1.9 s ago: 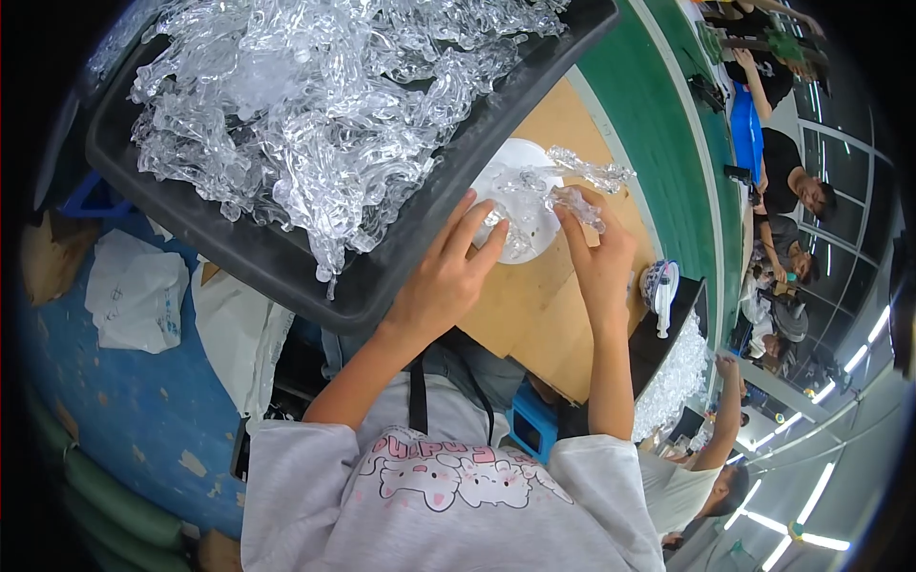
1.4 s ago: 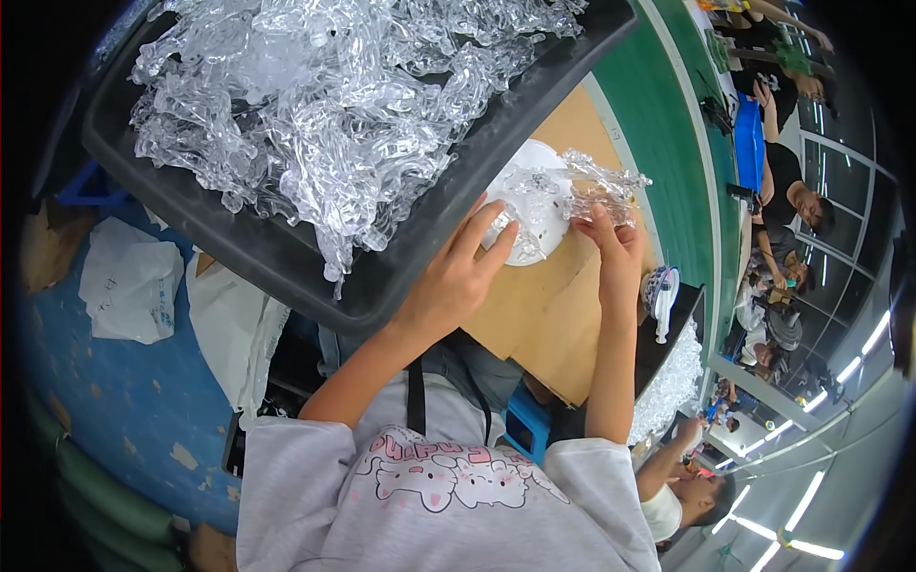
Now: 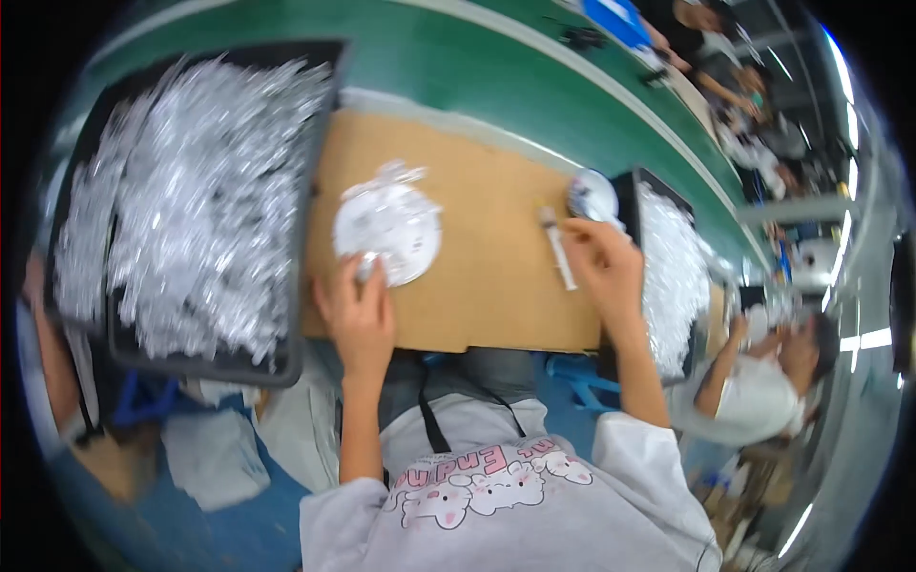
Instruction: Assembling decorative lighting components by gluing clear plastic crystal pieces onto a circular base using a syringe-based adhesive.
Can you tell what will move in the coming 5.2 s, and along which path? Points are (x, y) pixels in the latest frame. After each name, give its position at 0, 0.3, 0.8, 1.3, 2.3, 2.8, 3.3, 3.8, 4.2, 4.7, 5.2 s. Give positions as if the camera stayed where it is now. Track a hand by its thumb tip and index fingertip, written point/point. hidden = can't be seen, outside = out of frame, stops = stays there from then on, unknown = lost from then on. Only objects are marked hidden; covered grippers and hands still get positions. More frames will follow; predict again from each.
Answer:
white round base with clear cross: (388, 232) (406, 226) (406, 226) (406, 226) (397, 225) (391, 230) (391, 229) (388, 232) stops
small clear crystal piece: hidden hidden (689, 247) (507, 254) (432, 236) (415, 251) (413, 250) (410, 252) (410, 249) (410, 251) (411, 260)
syringe with yellow tip: (558, 249) (558, 249) (558, 249) (558, 249) (558, 249) (558, 249) (491, 293) (478, 289) (477, 287) (475, 299) (508, 288)
left hand: (388, 284)/(387, 258) (377, 281)/(377, 257) (375, 285)/(376, 258) (395, 306)/(395, 278) (422, 270)/(423, 250) (410, 266)/(409, 262) (403, 268)/(406, 259) (398, 271)/(401, 262) (399, 269)/(399, 260) (399, 269)/(399, 260) (397, 279)/(396, 267)
right hand: (582, 232)/(585, 215) (669, 261)/(673, 248) (688, 253)/(691, 240) (532, 253)/(514, 236) (427, 244)/(433, 230) (565, 270)/(577, 249) (509, 328)/(509, 315) (495, 324)/(495, 311) (494, 324)/(495, 311) (494, 337)/(494, 324) (530, 326)/(526, 319)

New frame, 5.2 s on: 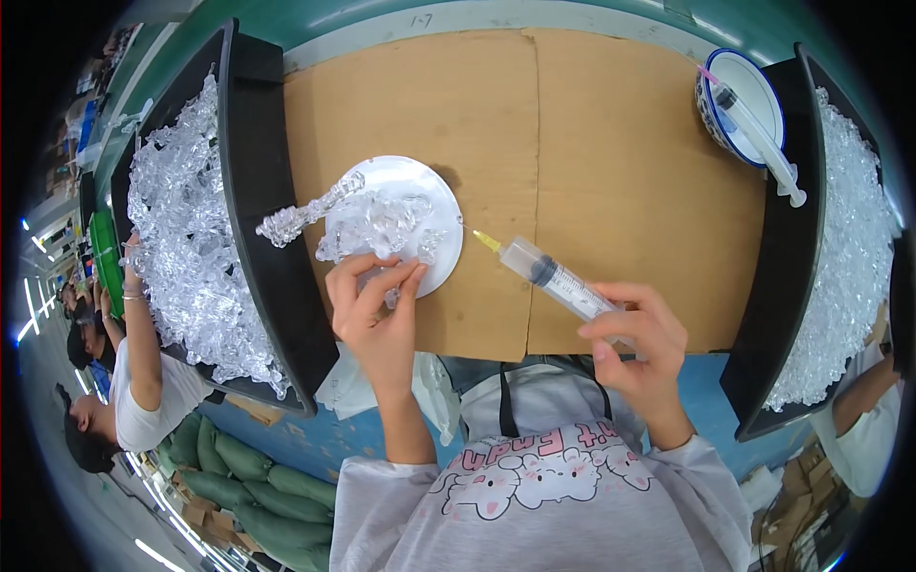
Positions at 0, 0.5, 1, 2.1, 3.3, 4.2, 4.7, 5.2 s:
white round base with clear cross: (394, 225) (397, 226) (399, 235) (406, 232) (399, 245) (399, 233) stops
clear plastic figurine: (381, 216) (381, 216) (381, 216) (384, 221) (397, 227) stops
syringe with yellow tip: (558, 283) (552, 274) (522, 258) (511, 260) (560, 272) (519, 249) (515, 254) (542, 251)
left hand: (418, 273)/(405, 264) (419, 277)/(411, 261) (392, 284)/(358, 265) (379, 250)/(364, 228) (387, 234)/(386, 215) (387, 242)/(387, 218) (387, 247)/(386, 220) (392, 248)/(381, 225)
right hand: (592, 340)/(588, 328) (582, 327)/(578, 311) (560, 309)/(552, 295) (547, 307)/(542, 296) (598, 324)/(591, 312) (563, 293)/(554, 283) (559, 299)/(551, 288) (588, 301)/(578, 288)

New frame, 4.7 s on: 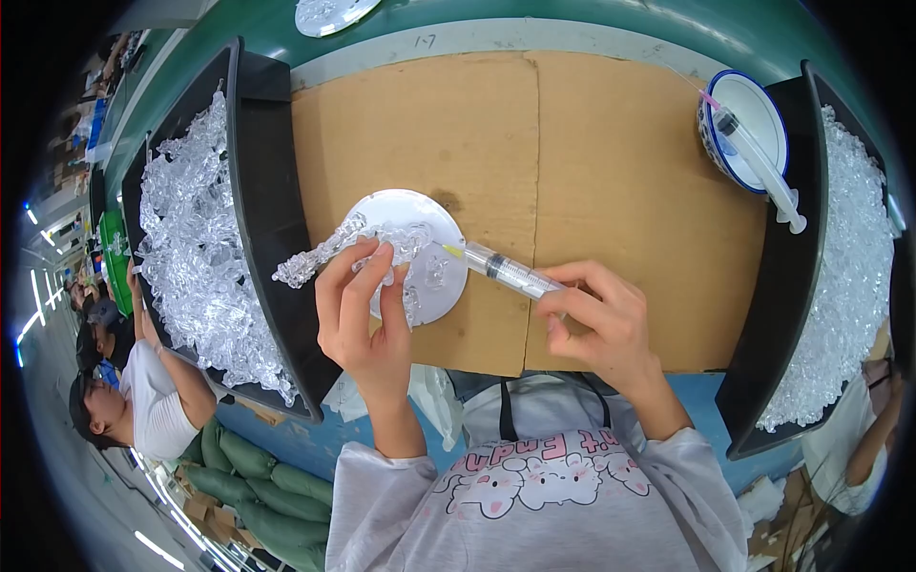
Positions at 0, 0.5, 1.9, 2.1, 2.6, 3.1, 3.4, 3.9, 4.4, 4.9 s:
white round base with clear cross: (405, 255) (400, 258) (332, 286) (259, 221) outside (226, 29) stops
syringe with yellow tip: (514, 276) (539, 274) (681, 250) stops
white round base with clear cross: (336, 11) (336, 11) outside (559, 106) (411, 260) (398, 272) (415, 270) (387, 282) (421, 260) (409, 256)
clear plastic figurine: hidden hidden hidden hidden hidden hidden hidden (241, 105) (589, 165) (528, 160)
left hand: (391, 268)/(389, 245) (396, 269)/(385, 249) (325, 226)/(312, 207) (234, 148)/(218, 132) outside (362, 147)/(324, 89) (437, 203)/(411, 172) (385, 252)/(354, 229) (424, 233)/(400, 196) (418, 224)/(406, 193)
right hand: (556, 319)/(548, 309) (584, 322)/(574, 309) outside (571, 1)/outside (417, 212)/(364, 192) (500, 152)/(448, 90) (231, 163)/(232, 138) (255, 129)/(251, 88) (564, 173)/(578, 132) (511, 161)/(524, 129)

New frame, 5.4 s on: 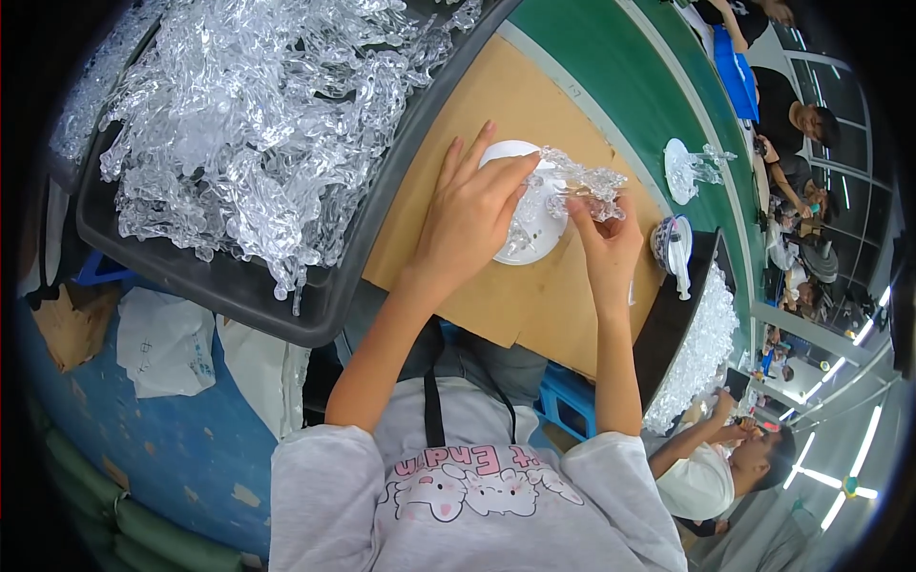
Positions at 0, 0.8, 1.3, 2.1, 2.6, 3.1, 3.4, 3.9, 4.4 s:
clear plastic figurine: (590, 204) (589, 215) (589, 210) (578, 203) (586, 211) (568, 208) (570, 214) (583, 212) (570, 208)
left hand: (518, 187)/(532, 161) (510, 184)/(529, 162) (524, 183)/(534, 156) (524, 176)/(542, 159) (526, 176)/(551, 148) (522, 174)/(552, 149) (522, 172)/(550, 150) (525, 175)/(550, 159) (527, 172)/(548, 157)
right hand: (573, 201)/(588, 199) (559, 209)/(582, 205) (546, 204)/(564, 204) (554, 207)/(567, 195) (588, 199)/(582, 201) (566, 203)/(577, 194) (562, 207)/(573, 194) (593, 203)/(588, 195) (576, 203)/(582, 191)

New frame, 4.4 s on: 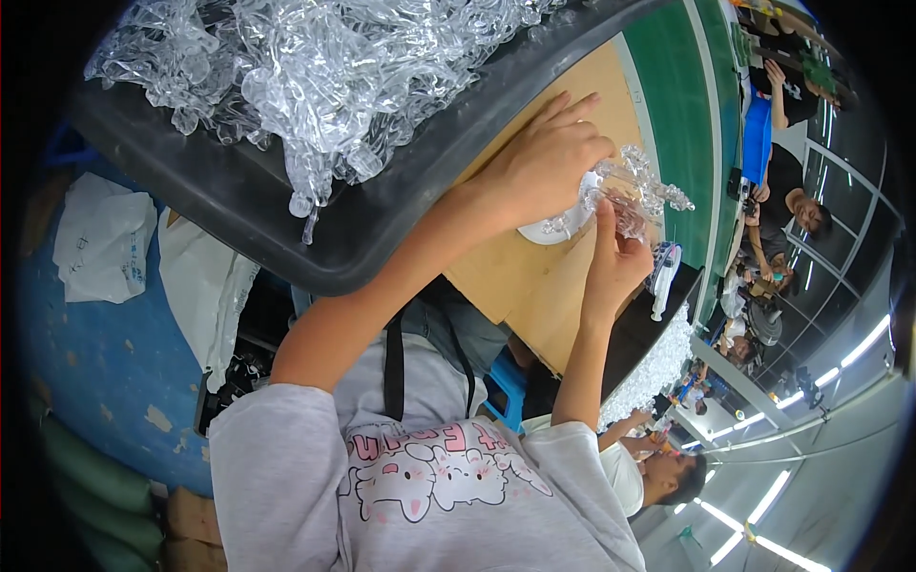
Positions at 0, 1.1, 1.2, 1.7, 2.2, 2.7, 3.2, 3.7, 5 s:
syringe with yellow tip: (619, 292) (619, 292) (619, 292) (619, 292) (619, 292) (619, 292) (619, 292) (602, 285) (549, 262)
white round base with clear cross: (560, 196) (521, 167) (529, 170) (518, 146) (562, 164) (562, 164) (560, 156) (555, 156) (545, 156)
clear plastic figurine: (621, 213) (605, 176) stops
small clear crystal piece: hidden hidden hidden hidden (682, 357) (585, 217) (563, 198) stops
left hand: (574, 156)/(600, 151) (538, 132)/(545, 121) (539, 131)/(546, 119) (518, 108)/(526, 85) (505, 150)/(535, 114) (520, 214)/(557, 194) (532, 196)/(544, 194) (526, 195)/(532, 192) (514, 196)/(522, 182)
right hand: (606, 204)/(612, 193) (585, 294)/(615, 275) (587, 292)/(616, 273) (678, 363)/(684, 359) (683, 357)/(687, 352) (580, 219)/(580, 215) (552, 200)/(564, 198) (584, 305)/(605, 292) (528, 304)/(547, 287)

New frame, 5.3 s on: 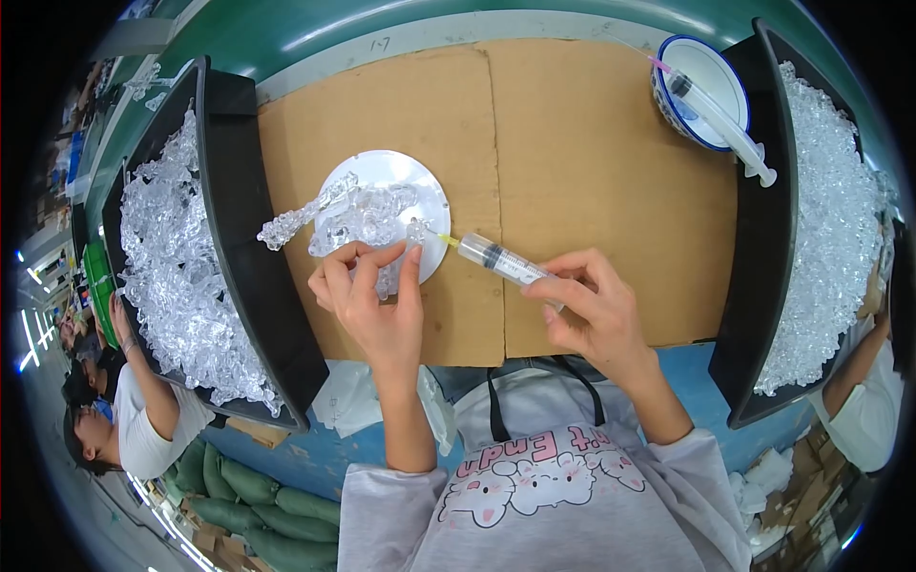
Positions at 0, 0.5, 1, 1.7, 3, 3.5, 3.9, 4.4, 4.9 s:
syringe with yellow tip: (512, 266) (511, 267) (521, 259) (538, 246) (609, 310) (528, 261) (500, 241) (494, 239) (492, 237)
white round base with clear cross: (160, 86) (160, 86) (160, 86) (160, 86) (499, 84) (516, 84) stops
left hand: (416, 255)/(400, 250) (415, 255)/(402, 250) (416, 252)/(403, 252) (415, 250)/(402, 246) (455, 9)/(470, 4) (378, 252)/(374, 195) (369, 239)/(367, 221) (355, 242)/(356, 219) (361, 238)/(361, 219)

